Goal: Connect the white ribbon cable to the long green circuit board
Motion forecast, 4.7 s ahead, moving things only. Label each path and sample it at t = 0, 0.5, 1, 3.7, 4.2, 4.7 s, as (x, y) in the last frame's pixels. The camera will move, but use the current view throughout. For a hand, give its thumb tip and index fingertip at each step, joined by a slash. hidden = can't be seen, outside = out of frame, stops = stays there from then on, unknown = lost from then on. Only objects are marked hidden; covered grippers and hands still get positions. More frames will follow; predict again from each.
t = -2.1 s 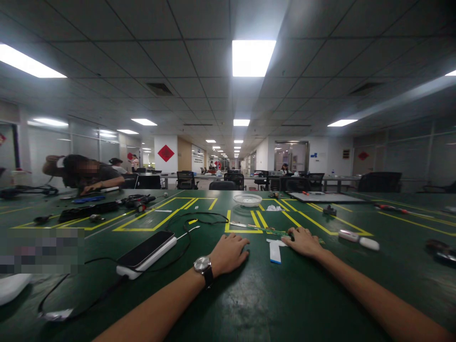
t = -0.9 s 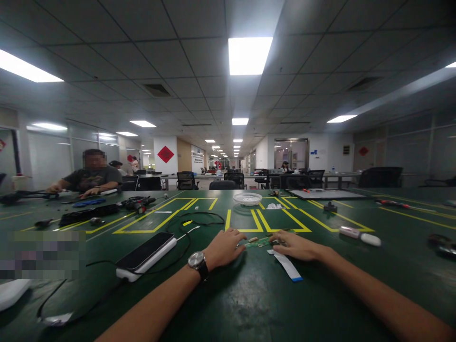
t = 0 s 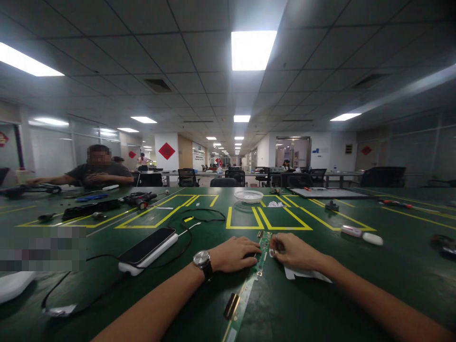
long green circuit board: (254, 272) (253, 273) (253, 273) (284, 230) stops
white ribbon cable: (303, 273) (296, 286) (296, 280) (277, 246) stops
left hand: (258, 262)/(265, 255) (257, 264)/(263, 253) (256, 264)/(264, 253) (252, 250)/(251, 242) stops

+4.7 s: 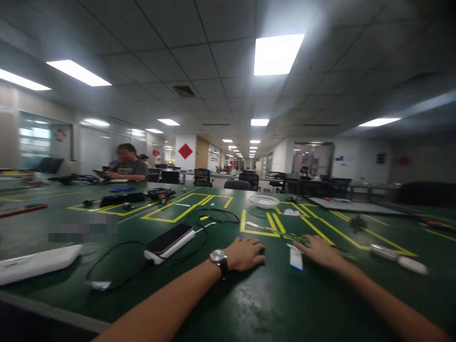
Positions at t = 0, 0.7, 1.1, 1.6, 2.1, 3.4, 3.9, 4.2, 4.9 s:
long green circuit board: (302, 241) (302, 241) (309, 244) (282, 246) (275, 261) (271, 277) (274, 276) (273, 275) (295, 239)
white ribbon cable: (296, 256) (296, 256) (312, 274) (317, 279) (325, 290) (326, 289) (324, 288) (321, 286) (306, 261)
left hand: (269, 261)/(268, 251) (268, 260)/(269, 251) (268, 261)/(269, 251) (269, 251)/(271, 244) (274, 269)/(280, 264) (278, 273)/(288, 266) (277, 273)/(286, 265) (278, 274)/(286, 264) (271, 249)/(274, 244)

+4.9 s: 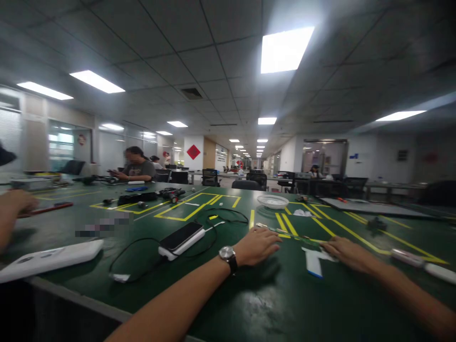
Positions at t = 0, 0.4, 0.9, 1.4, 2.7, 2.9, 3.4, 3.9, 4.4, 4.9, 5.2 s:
long green circuit board: (302, 238) (312, 237) (309, 236) (305, 234) (289, 251) (281, 267) (285, 276) (287, 276) stops
white ribbon cable: (313, 261) (307, 250) (306, 254) (311, 264) (319, 279) (330, 286) (333, 287) (337, 292) (336, 293) (337, 289) (340, 289)
left hand: (277, 249)/(280, 243) (277, 254)/(282, 250) (278, 264)/(280, 256) (279, 262)/(279, 254) (277, 256)/(281, 249) (280, 264)/(286, 256) (282, 269)/(296, 267) (282, 270)/(297, 268) (282, 270)/(297, 267) (291, 284)/(298, 261) (290, 282)/(300, 261)
right hand: (320, 243)/(320, 249) (328, 245)/(330, 248) (319, 246)/(327, 247) (324, 240)/(323, 244) (303, 256)/(297, 252) (304, 262)/(297, 258) (313, 258)/(312, 255) (309, 262)/(309, 262) (307, 261)/(310, 263) stops

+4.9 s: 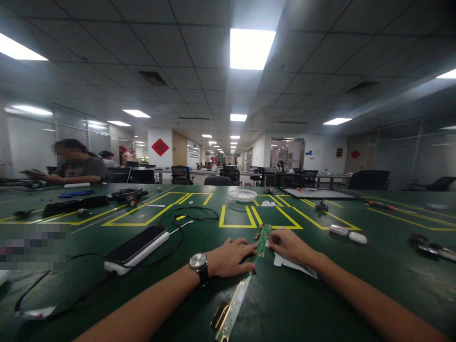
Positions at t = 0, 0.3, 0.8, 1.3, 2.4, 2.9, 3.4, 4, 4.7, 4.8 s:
long green circuit board: (252, 266) (253, 266) (254, 258) (263, 233) (262, 228) (262, 228) (249, 255) (260, 270) stops
white ribbon cable: (294, 266) (296, 266) (289, 261) (290, 254) (283, 252) (283, 252) (291, 262) (290, 258) (300, 274) (300, 274)
left hand: (257, 270)/(264, 248) (256, 268)/(265, 248) (256, 268)/(260, 252) (247, 247)/(251, 238) (246, 256)/(247, 244) (247, 256)/(248, 245) (246, 248)/(248, 239) (250, 259)/(262, 255) stops
right hand: (270, 246)/(273, 248) (269, 245)/(273, 248) (267, 240)/(263, 242) (281, 233)/(276, 234) (284, 235)/(288, 229) unknown

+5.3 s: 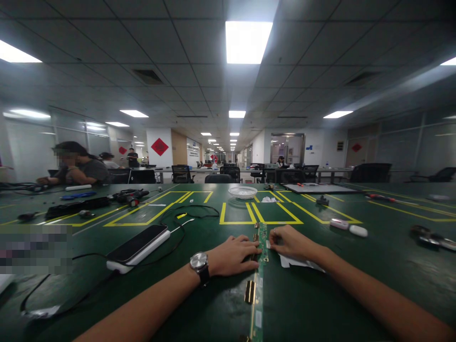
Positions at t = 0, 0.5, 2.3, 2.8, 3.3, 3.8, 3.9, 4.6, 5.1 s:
long green circuit board: (261, 267) (261, 258) (262, 224) (262, 224) (261, 224) (256, 253) (253, 256) (253, 262) (254, 262)
white ribbon cable: (301, 264) (296, 260) (289, 249) (289, 249) (289, 250) (290, 253) (290, 251) (303, 261) (295, 263)
left hand: (259, 267)/(265, 253) (264, 271)/(262, 252) (247, 251)/(252, 243) (247, 251)/(252, 243) (247, 244)/(250, 238) (251, 252)/(257, 244) (252, 255)/(259, 247) (253, 257)/(262, 250) (253, 257)/(263, 250)
right hand: (272, 247)/(273, 248) (270, 245)/(275, 248) (285, 227)/(284, 225) (286, 229)/(283, 225) unknown

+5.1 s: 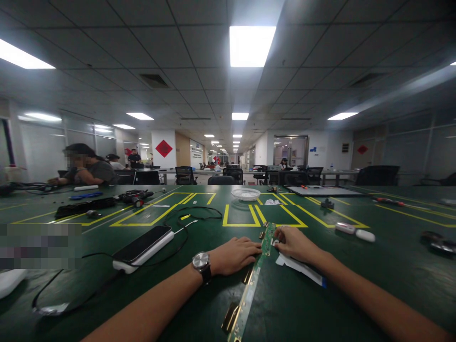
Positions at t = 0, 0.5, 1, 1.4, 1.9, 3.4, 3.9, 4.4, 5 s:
long green circuit board: (258, 266) (258, 267) (258, 268) (258, 266) (256, 267) (276, 221) (275, 221) (267, 229) (245, 251)
white ribbon cable: (301, 268) (299, 268) (302, 265) (300, 264) (299, 263) (281, 238) (281, 238) (285, 247) (296, 268)
left hand: (257, 261)/(267, 254) (262, 265)/(267, 256) (263, 270)/(268, 253) (263, 271)/(267, 254) (264, 271)/(267, 254) (257, 261)/(259, 246) (258, 260)/(258, 245) (257, 258)/(258, 244) (255, 252)/(259, 241)
right hand: (278, 244)/(276, 241) (277, 244)/(276, 242) (276, 244)/(277, 246) (275, 243)/(278, 246) (273, 241)/(274, 243) (296, 227)/(304, 232) unknown

